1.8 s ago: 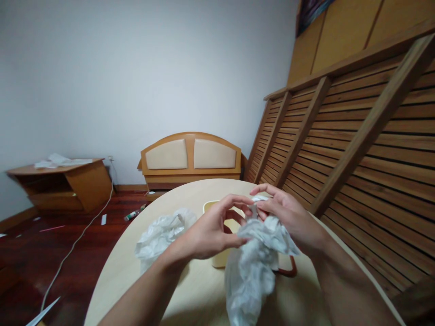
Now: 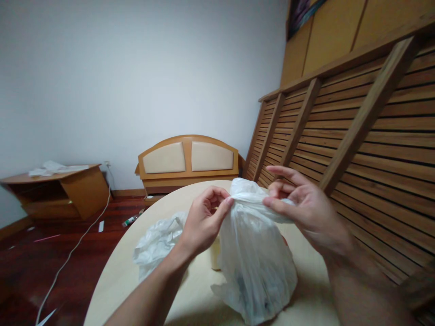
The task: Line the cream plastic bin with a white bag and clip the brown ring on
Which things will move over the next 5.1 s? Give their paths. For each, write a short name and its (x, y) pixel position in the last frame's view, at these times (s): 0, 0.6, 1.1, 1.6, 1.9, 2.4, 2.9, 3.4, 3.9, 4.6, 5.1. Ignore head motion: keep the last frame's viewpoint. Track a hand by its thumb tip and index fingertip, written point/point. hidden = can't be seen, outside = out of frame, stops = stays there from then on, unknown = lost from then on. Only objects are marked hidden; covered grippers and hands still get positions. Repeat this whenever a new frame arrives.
white plastic bag with paper scraps: (255, 254) (244, 258) (241, 255) (247, 246) (241, 259) (239, 271) (230, 219) (219, 207) (219, 220) (175, 186) (178, 185)
cream plastic bin: (215, 254) (215, 254) (215, 254) (215, 254) (215, 254) (215, 254) (215, 254) (215, 254) (217, 228) (218, 214) (217, 239)
left hand: (237, 198)/(231, 203) (232, 197)/(227, 200) (237, 200)/(229, 200) (210, 190)/(212, 190) (206, 262)/(202, 253) (218, 302)/(226, 282) (234, 258)/(222, 205) (218, 204)/(222, 194) (219, 211)/(225, 203) (173, 183)/(173, 178) (180, 181)/(179, 175)
right hand: (261, 197)/(265, 169) (264, 208)/(256, 201) (263, 200)/(257, 166) (291, 176)/(281, 161) (291, 280)/(266, 226) (262, 286)/(252, 261) (243, 217)/(247, 199) (225, 191)/(226, 190) unknown

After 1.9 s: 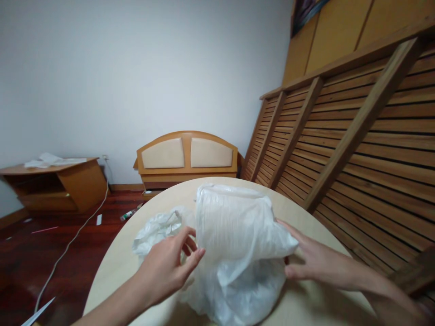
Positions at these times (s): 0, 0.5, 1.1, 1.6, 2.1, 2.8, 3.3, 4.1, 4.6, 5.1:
white plastic bag with paper scraps: (239, 249) (237, 261) (229, 210) (219, 201) (218, 213) (175, 179) (179, 178) (216, 208) (210, 212) (211, 204)
cream plastic bin: (214, 239) (214, 239) (214, 239) (214, 239) (216, 219) (217, 207) (216, 229) (220, 272) (218, 263) (221, 261)
left hand: (205, 251)/(201, 244) (216, 289)/(223, 271) (233, 247)/(222, 198) (218, 197)/(222, 188) (219, 204)/(224, 197) (174, 176)/(173, 171) (180, 174)/(179, 168) (223, 240)/(228, 228) (216, 222)/(210, 200) (202, 194)/(197, 179)
right hand: (286, 268)/(264, 219) (258, 275)/(249, 252) (243, 208)/(247, 192) (225, 185)/(225, 185) unknown

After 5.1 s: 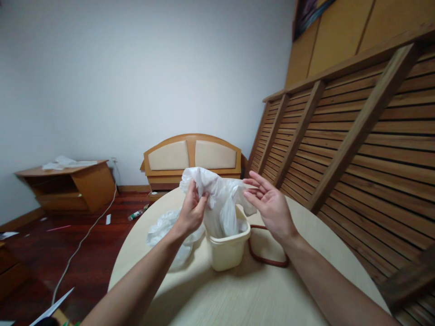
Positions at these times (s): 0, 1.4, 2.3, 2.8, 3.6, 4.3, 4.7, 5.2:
white plastic bag with paper scraps: (219, 199) (226, 199) (227, 214) (216, 250) (229, 236) (235, 238) (229, 234) (235, 238)
left hand: (211, 191)/(206, 178) (221, 186)/(214, 172) (200, 211)/(200, 183) outside (218, 249)/(217, 222) (210, 217)/(223, 214) (177, 217)/(179, 228) (212, 207)/(213, 202)
right hand: (242, 194)/(246, 175) (235, 199)/(238, 201) (253, 222)/(247, 219) (212, 226)/(196, 217) (246, 233)/(240, 234) (259, 230)/(258, 231) (274, 258)/(290, 268) (257, 216)/(260, 221)

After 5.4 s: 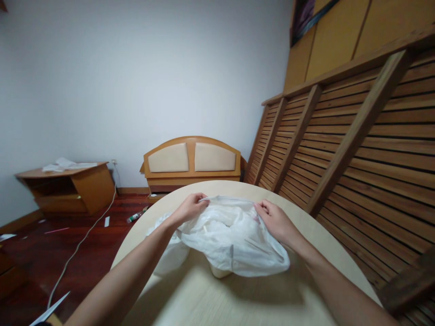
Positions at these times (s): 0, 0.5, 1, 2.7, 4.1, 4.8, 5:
white plastic bag with paper scraps: (232, 235) (231, 241) (229, 248) (230, 261) (236, 254) (236, 257) (236, 253)
cream plastic bin: (220, 271) (220, 271) (220, 271) (220, 271) (235, 243) stops
left hand: (210, 201)/(209, 206) (201, 203)/(202, 202) (204, 236)/(206, 232) (215, 212)/(216, 210) (232, 278)/(235, 245) stops
right hand: (253, 206)/(254, 216) (258, 223)/(254, 227) (259, 282)/(254, 284) (257, 240)/(251, 236) (244, 269)/(251, 213) (242, 274)/(236, 235) (241, 272)/(237, 233)

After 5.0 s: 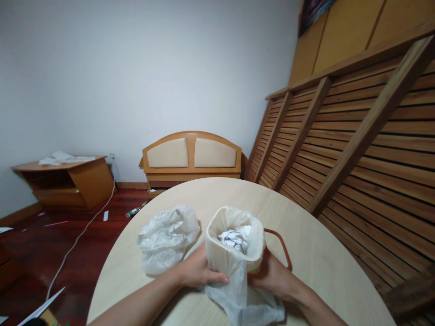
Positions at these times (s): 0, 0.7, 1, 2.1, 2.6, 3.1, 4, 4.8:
white plastic bag with paper scraps: (235, 259) (233, 241) (234, 239) (232, 246) (233, 246) (232, 246) (233, 251) (230, 252)
left hand: (229, 286)/(233, 248) (230, 278)/(233, 260) (211, 253)/(215, 217) (220, 210)/(224, 215) (231, 207)/(230, 211) (228, 207)/(224, 213) (225, 201)/(224, 192) (222, 262)/(202, 201)
right hand: (240, 282)/(236, 237) (252, 277)/(231, 234) (256, 209)/(247, 206) (248, 206)/(250, 213) (250, 213)/(254, 213) (250, 222)/(248, 214) (259, 230)/(251, 219) (265, 227)/(253, 202)

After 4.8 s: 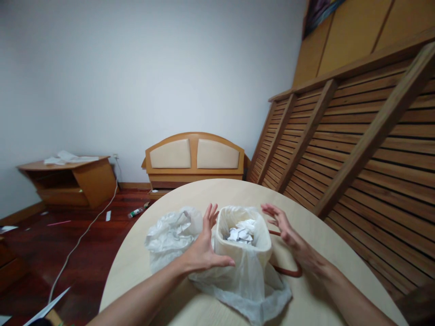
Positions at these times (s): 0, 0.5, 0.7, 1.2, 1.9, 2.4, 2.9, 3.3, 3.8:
brown plastic ring: (283, 254) (283, 254) (283, 254) (294, 239) (248, 218) (241, 226) (243, 225) (244, 222) (241, 221)
left hand: (236, 266)/(212, 203) (235, 257)/(217, 210) (228, 247)/(209, 207) (249, 264)/(209, 216) (248, 271)/(211, 221) (230, 252)/(218, 220) (221, 235)/(227, 227) stops
right hand: (278, 231)/(263, 205) (270, 228)/(253, 225) (274, 230)/(267, 230) (297, 217)/(295, 219) (226, 204)/(220, 208) (218, 216)/(212, 219) (227, 205)/(222, 196) (246, 196)/(239, 206) (246, 201)/(236, 208)

